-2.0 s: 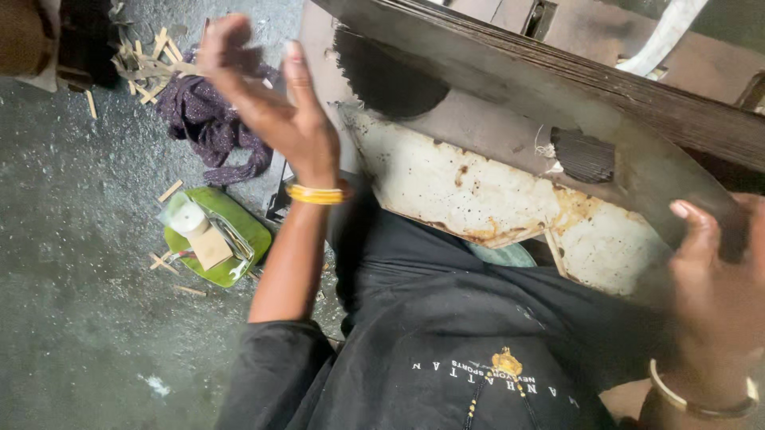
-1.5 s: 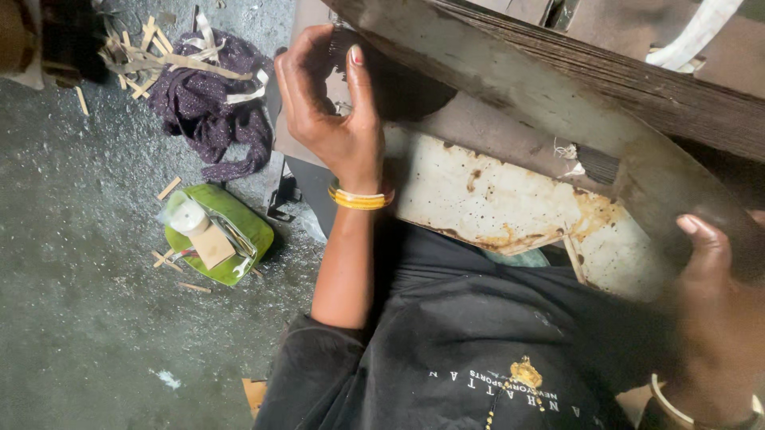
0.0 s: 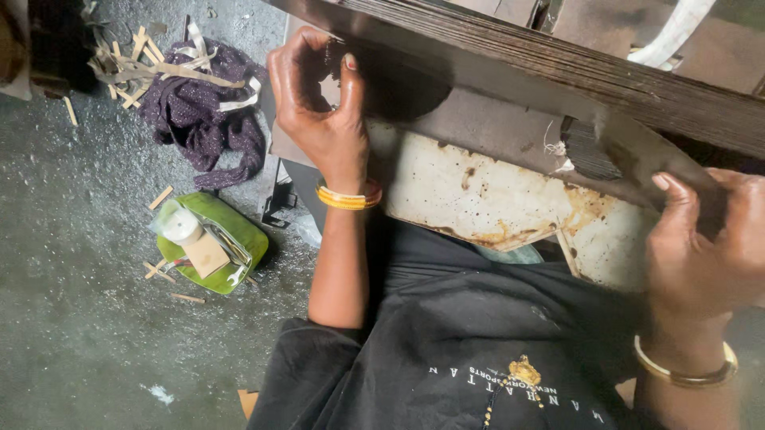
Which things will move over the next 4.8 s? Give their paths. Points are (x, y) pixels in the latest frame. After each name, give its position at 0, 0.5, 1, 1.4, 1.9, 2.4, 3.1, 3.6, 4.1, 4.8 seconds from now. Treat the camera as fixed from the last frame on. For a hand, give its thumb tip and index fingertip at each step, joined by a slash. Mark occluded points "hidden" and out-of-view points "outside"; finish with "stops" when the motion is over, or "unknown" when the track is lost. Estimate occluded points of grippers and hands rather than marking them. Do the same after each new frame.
thin knife with black taped handle: hidden hidden outside outside outside outside outside outside outside (723, 207)
thin notched metal sheet: (544, 81) (534, 93) (563, 107) (582, 109) (583, 112) (646, 104) hidden hidden hidden hidden
left hand: (348, 58)/(321, 41) (351, 50)/(311, 31) (310, 37)/(319, 28) (356, 49)/(351, 28) (377, 56)/(357, 37) (628, 100)/(651, 86) (602, 100)/(644, 84) (631, 116)/(655, 108) (636, 114)/(685, 94) (643, 111)/(673, 106)
right hand: (677, 210)/(700, 206) (696, 187)/(715, 184) (729, 168)/(751, 165) (727, 175)/(754, 169) (748, 163)/outside (759, 157)/outside outside outside outside (723, 229)/(734, 198)

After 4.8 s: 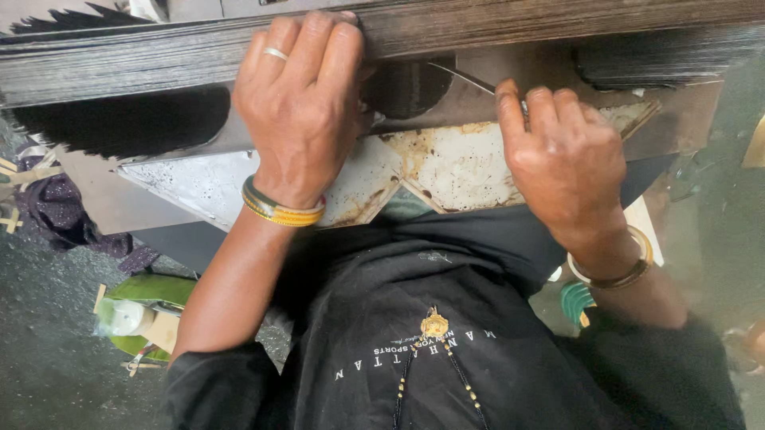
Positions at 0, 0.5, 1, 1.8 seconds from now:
thin knife with black taped handle: (502, 94) (760, 112) hidden hidden
left hand: (342, 59)/(345, 46) (317, 60)/(321, 22) (249, 92)/outside (255, 103)/(251, 17)
right hand: (519, 113)/(509, 81) (736, 113)/(762, 79) (560, 77)/outside (565, 49)/outside

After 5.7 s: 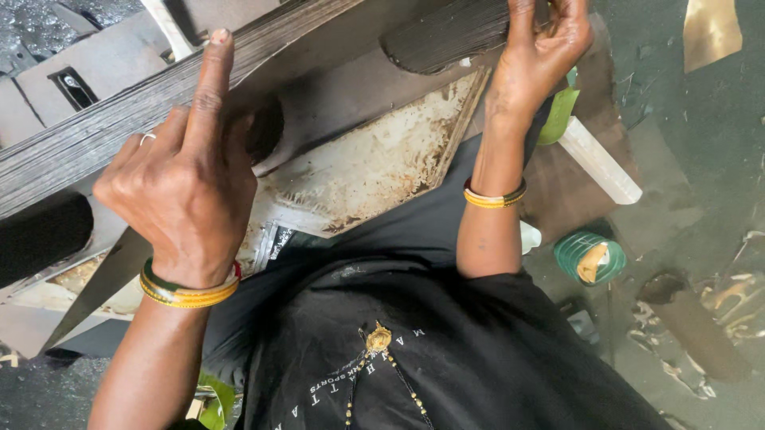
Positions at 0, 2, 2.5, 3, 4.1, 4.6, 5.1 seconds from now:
thin knife with black taped handle: hidden (545, 79) (545, 79) (545, 79) (366, 80) (361, 123) hidden
thin notched metal sheet with rust spots: (293, 102) (188, 155) (227, 114) hidden hidden hidden hidden
left hand: (239, 121)/(213, 51) (156, 184)/(140, 171) (170, 168)/(148, 138) (175, 170)/(167, 154) (183, 181)/(183, 179) (172, 177)/(174, 161) (156, 163)/(141, 137)

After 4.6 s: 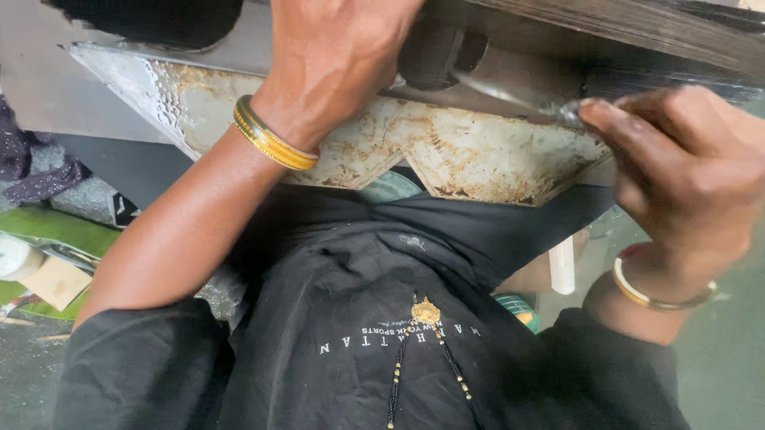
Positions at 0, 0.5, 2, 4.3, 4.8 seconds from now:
thin notched metal sheet with rust streaks: (404, 129) (404, 129) (420, 120) outside outside
left hand: (378, 17)/(406, 5) outside (391, 177)/(395, 76) unknown
right hand: (613, 121)/(594, 87) (683, 41)/outside (436, 183)/(477, 107) (540, 65)/(527, 62) (539, 51)/(535, 38)

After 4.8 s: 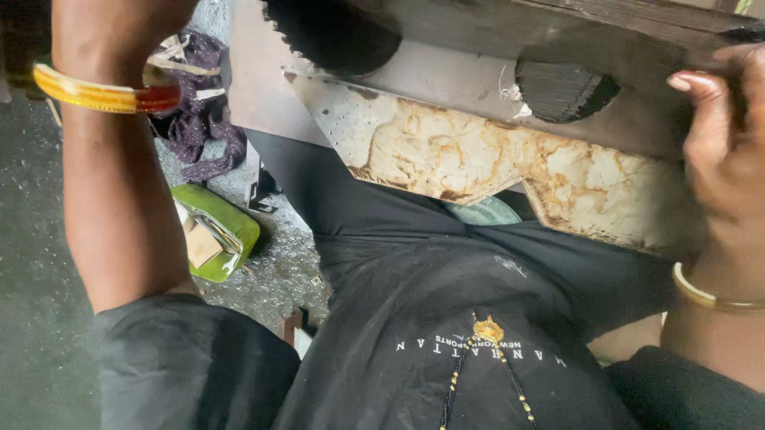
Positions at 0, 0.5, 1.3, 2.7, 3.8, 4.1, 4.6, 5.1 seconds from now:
thin notched metal sheet with rust streaks: (502, 21) (548, 38) (539, 43) (596, 45) (579, 61) (585, 90) hidden hidden
right hand: (712, 101)/(709, 87) (696, 117)/(684, 113) (709, 168)/(717, 164) (732, 120)/(755, 118) (742, 153)/outside (740, 166)/outside (731, 177)/outside (604, 201)/(685, 159)

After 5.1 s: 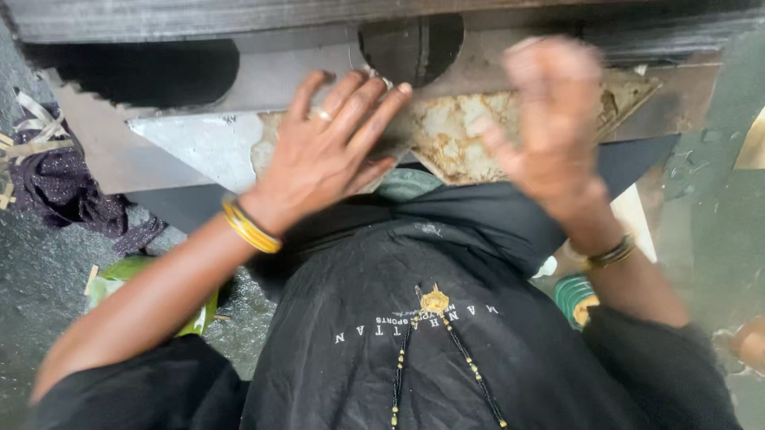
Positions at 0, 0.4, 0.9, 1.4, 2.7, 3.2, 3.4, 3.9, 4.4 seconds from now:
thin notched metal sheet with brown stains: (416, 123) (414, 125) (416, 124) (426, 141) outside outside outside outside outside
left hand: (391, 158)/(403, 78) (392, 176)/(380, 91) (392, 175)/(382, 91) (376, 171)/(400, 127) (488, 2)/outside outside outside outside (502, 2)/outside
right hand: (487, 121)/(530, 52) (436, 167)/(457, 92) (436, 164)/(459, 94) (440, 165)/(486, 120) unknown

